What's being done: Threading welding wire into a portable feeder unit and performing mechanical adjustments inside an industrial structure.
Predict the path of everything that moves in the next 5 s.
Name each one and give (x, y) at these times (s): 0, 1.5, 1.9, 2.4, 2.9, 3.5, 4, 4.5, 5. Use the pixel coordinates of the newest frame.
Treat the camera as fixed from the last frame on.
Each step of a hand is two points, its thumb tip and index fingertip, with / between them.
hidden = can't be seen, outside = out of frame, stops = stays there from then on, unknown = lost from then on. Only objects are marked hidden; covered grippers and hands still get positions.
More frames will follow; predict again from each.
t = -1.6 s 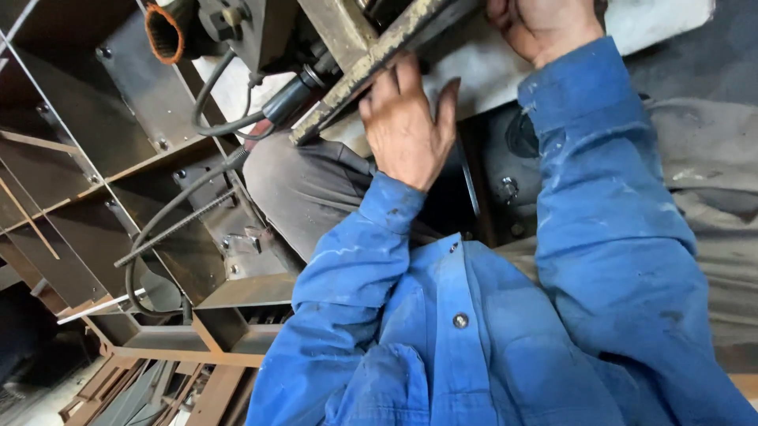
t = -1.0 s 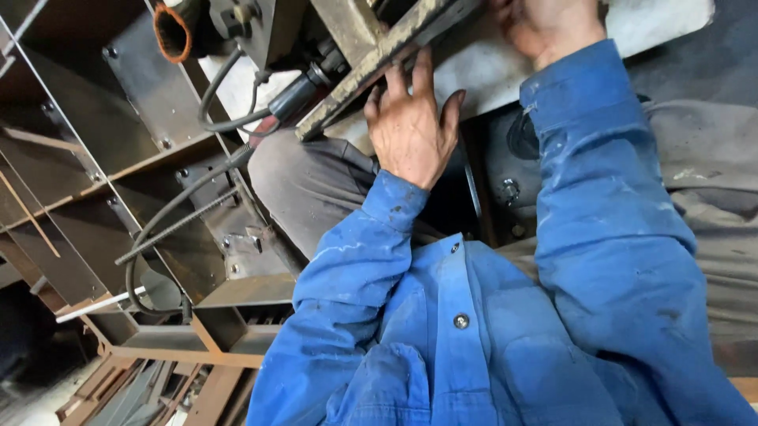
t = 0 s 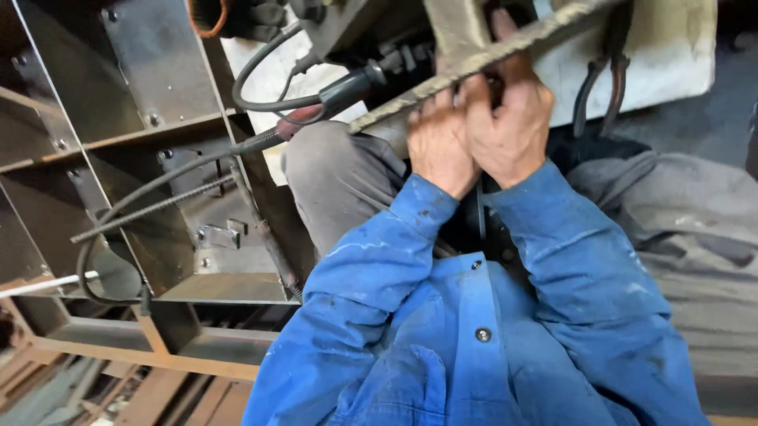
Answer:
portable welding wire feeder with spool: (444, 35) outside outside outside (462, 3) (457, 7) (462, 6) (466, 5) (470, 9)
black cylindrical tension knob: (349, 88) (354, 108) (354, 109) (357, 114) (355, 113) stops
left hand: (477, 121)/(468, 96) (358, 110)/(344, 117) (359, 116)/(339, 110) (364, 130)/(333, 110) (361, 125)/(340, 112) (355, 135)/(333, 119) (357, 133)/(336, 111) (357, 134)/(334, 105) (355, 134)/(326, 103)
right hand: (478, 76)/(500, 21) (402, 109)/(392, 131) (399, 107)/(392, 118) (402, 114)/(395, 120) (403, 113)/(396, 121) (405, 108)/(392, 118) (413, 99)/(394, 109) (411, 101)/(403, 110) (413, 102)/(404, 110)

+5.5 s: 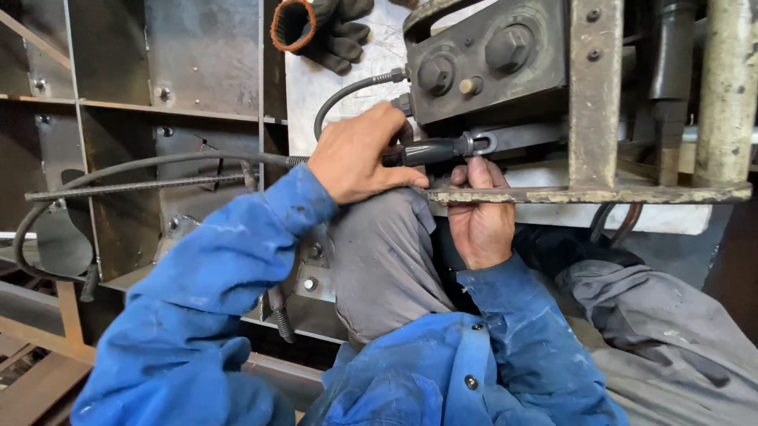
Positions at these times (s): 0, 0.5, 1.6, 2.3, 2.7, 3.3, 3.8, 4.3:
portable welding wire feeder with spool: (592, 92) (588, 91) (591, 101) (594, 104) (595, 108) (581, 98) (630, 93) (565, 97)
black cylindrical tension knob: (429, 151) (427, 153) (429, 152) (429, 153) (434, 149) (467, 147) (510, 142) (510, 142)
left hand: (424, 178)/(404, 133) (421, 178)/(397, 138) (420, 180)/(404, 138) (423, 176)/(411, 139) (433, 175)/(407, 149) (491, 171)/(445, 139) (494, 230)/(481, 100) (454, 156)/(480, 94)
right hand: (483, 161)/(469, 161) (485, 163)/(467, 159) (491, 158)/(471, 163) (493, 158)/(470, 162) (492, 159)/(469, 163) (479, 162)/(456, 165) (581, 285)/(593, 262) outside

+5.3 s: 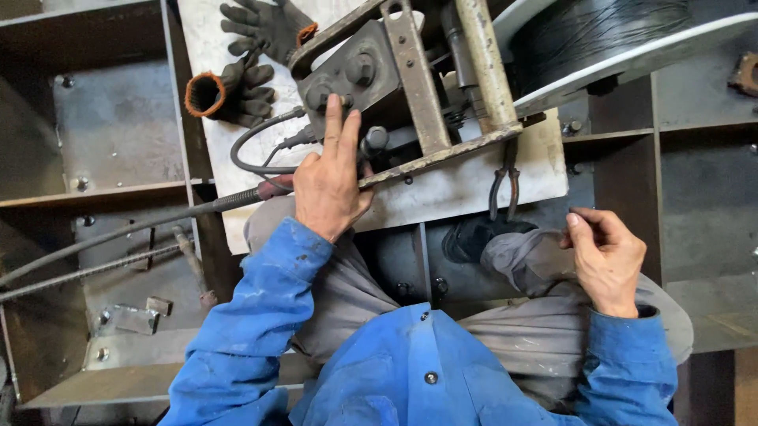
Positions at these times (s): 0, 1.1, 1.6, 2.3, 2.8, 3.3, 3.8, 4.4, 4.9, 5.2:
portable welding wire feeder with spool: (444, 77) (440, 73) (438, 75) (420, 101) (420, 102) (420, 103) (420, 106) stops
left hand: (360, 175)/(355, 112) (359, 175)/(353, 106) (357, 172)/(352, 105) (353, 147)/(357, 92) (353, 145)/(359, 91) (355, 145)/(361, 92) (352, 146)/(357, 95) stops
right hand: (574, 217)/(572, 214) (571, 212)/(572, 207) (570, 212)/(571, 207) (583, 203)/(586, 200) (579, 205)/(584, 200) (578, 206)/(583, 201) (572, 209)/(577, 204) stops

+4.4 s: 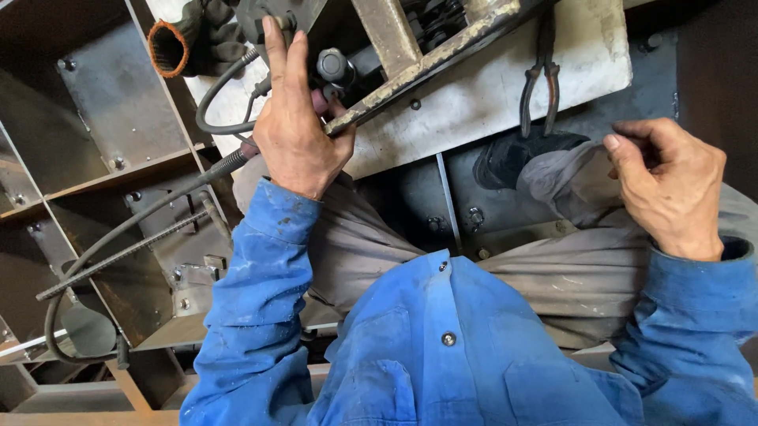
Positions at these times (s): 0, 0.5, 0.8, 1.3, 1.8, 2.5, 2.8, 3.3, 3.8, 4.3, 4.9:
portable welding wire feeder with spool: (388, 41) (389, 43) (388, 45) (387, 47) (386, 47) (401, 52) (415, 9) outside outside stops
left hand: (321, 108)/(296, 43) (316, 108)/(294, 43) (316, 109)/(292, 43) (317, 111)/(292, 47) (316, 111)/(290, 47) (332, 116)/(299, 52) (343, 126)/(293, 52) (352, 133)/(276, 50) (357, 134)/(267, 50) (351, 131)/(260, 46) (353, 128)/(260, 47)
right hand: (611, 136)/(619, 131) (611, 138)/(619, 132) (610, 138)/(617, 132) (609, 139)/(616, 133) (607, 139)/(614, 136) (559, 152)/(571, 135) (328, 106)/(329, 92) (335, 109)/(334, 92) (334, 108)/(321, 87) (328, 104)/(331, 91) (325, 110)/(323, 94)

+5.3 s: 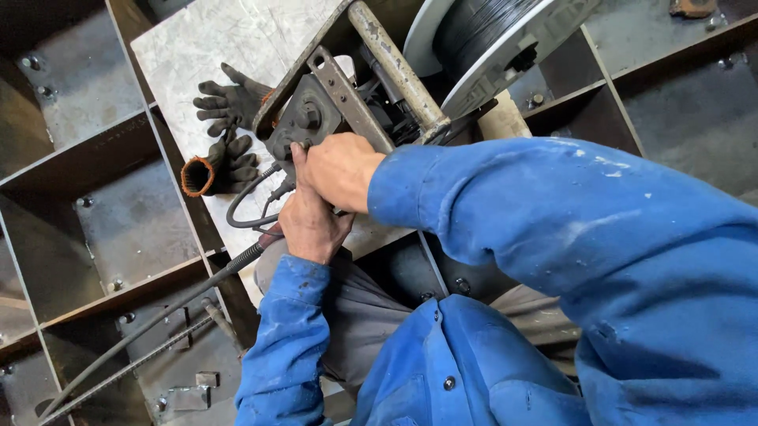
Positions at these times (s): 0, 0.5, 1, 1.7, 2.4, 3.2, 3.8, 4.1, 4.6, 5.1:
portable welding wire feeder with spool: (377, 92) (376, 94) (379, 93) (378, 95) (372, 111) (391, 111) (374, 124) (371, 124) (366, 126) (366, 129)
left hand: (356, 203)/(287, 148) (357, 197)/(285, 151) (363, 202)/(286, 149) (361, 201)/(289, 152) (352, 194)/(291, 149) (312, 129)/(274, 71) (295, 111)/(285, 95) (285, 109)/(276, 97) (271, 108)/(263, 98) (278, 114)/(271, 107)
right hand: (332, 184)/(330, 173) (331, 190)/(327, 177) (334, 187)/(322, 172) (330, 187)/(321, 168) (435, 268)/(425, 251) (456, 257)/(454, 244) stops

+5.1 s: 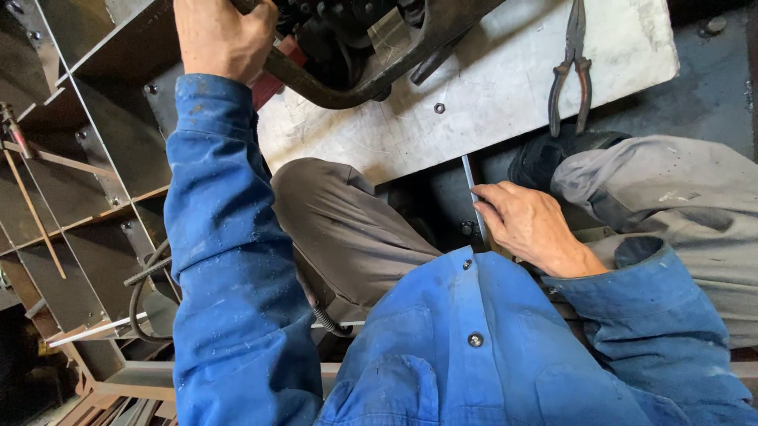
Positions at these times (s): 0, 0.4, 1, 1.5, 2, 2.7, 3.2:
portable welding wire feeder with spool: (377, 35) (379, 32) outside outside outside (406, 0) (407, 6)
left hand: (259, 13)/(249, 4) (257, 14)/outside (283, 19)/outside (282, 21)/outside (284, 19)/outside (271, 4)/outside (273, 1)/outside

